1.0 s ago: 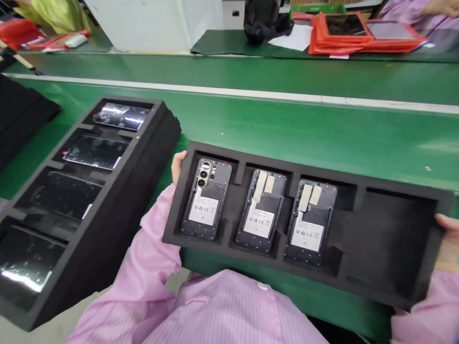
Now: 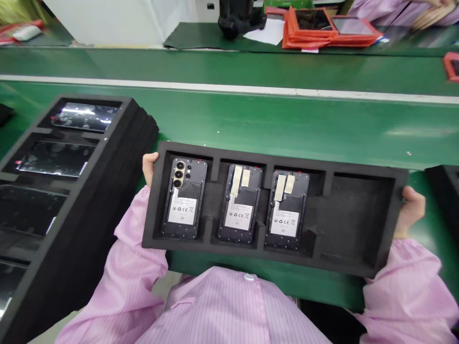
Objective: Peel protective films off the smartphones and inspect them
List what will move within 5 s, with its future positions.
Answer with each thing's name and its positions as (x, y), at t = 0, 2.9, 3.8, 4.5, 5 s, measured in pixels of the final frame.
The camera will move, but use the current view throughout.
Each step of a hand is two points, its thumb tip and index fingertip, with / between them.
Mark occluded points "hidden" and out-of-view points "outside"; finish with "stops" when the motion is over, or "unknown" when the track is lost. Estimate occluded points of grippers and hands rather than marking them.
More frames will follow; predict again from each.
black foam tray: (273, 210) (252, 218) (275, 207) stops
smartphone with exposed camera lenses: (184, 199) (184, 199) (203, 206) (189, 211) (193, 197)
smartphone with taped camera: (240, 204) (240, 204) (240, 204) (240, 204) (249, 212)
smartphone with taped camera: (287, 209) (287, 209) (294, 210) (252, 205) (259, 209)
right hand: (400, 187)/(391, 199) (417, 193)/(373, 190) (277, 201)/(306, 183) (241, 194)/(268, 171) (240, 199)/(267, 167)

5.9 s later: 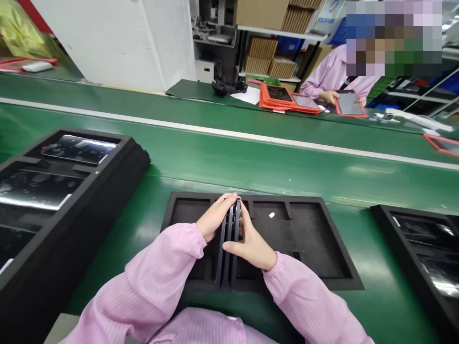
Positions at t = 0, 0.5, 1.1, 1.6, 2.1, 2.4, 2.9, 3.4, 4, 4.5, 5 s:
smartphone with exposed camera lenses: (222, 247) (251, 256) (230, 232) (238, 256) (239, 260) (241, 263) (240, 260) (240, 268) (235, 263) (228, 259) (221, 262)
smartphone with taped camera: (229, 246) (269, 261) (247, 249) (249, 260) (250, 257) (252, 261) (251, 257) (252, 263) (249, 259) (243, 255) (238, 257)
smartphone with taped camera: (236, 245) (271, 251) (242, 229) (250, 256) (253, 261) (255, 265) (255, 261) (255, 270) (249, 265) (241, 261) (234, 264)
left hand: (240, 193)/(240, 202) (242, 319)/(267, 230) (256, 269)/(238, 189) (260, 295)/(253, 226) (262, 302)/(253, 224) (264, 314)/(256, 226) (264, 311)/(254, 221) (268, 314)/(258, 229) (262, 302)/(253, 225) (258, 297)/(247, 222) (255, 294)/(244, 225)
right hand: (222, 245)/(237, 199) (251, 219)/(229, 233) (250, 226)/(248, 216) (226, 265)/(237, 221) (226, 270)/(235, 221) (229, 273)/(236, 225) (227, 283)/(236, 224) (228, 275)/(236, 228) (225, 280)/(236, 225) (221, 277)/(235, 222) (218, 284)/(234, 222)

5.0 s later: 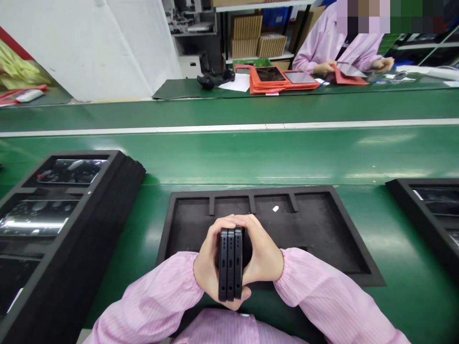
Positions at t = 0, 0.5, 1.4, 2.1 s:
smartphone with exposed camera lenses: (223, 265) (222, 269) (205, 246) (209, 258)
smartphone with taped camera: (231, 265) (230, 269) (212, 248) (216, 259)
smartphone with taped camera: (238, 265) (238, 268) (221, 248) (224, 261)
left hand: (255, 303)/(235, 228) (251, 312)/(235, 232) (214, 296)/(221, 217) (217, 317)/(227, 230)
right hand: (220, 289)/(229, 224) (220, 289)/(228, 228) (209, 270)/(226, 221) (211, 272)/(232, 227)

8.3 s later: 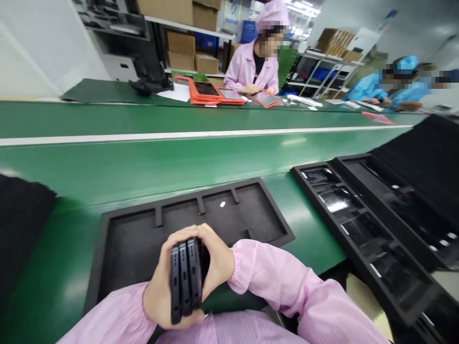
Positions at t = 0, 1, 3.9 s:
left hand: (208, 325)/(190, 235) outside/(190, 240) (198, 323)/(188, 234)
right hand: (182, 319)/(184, 241) (179, 306)/(185, 247) (174, 308)/(182, 239)

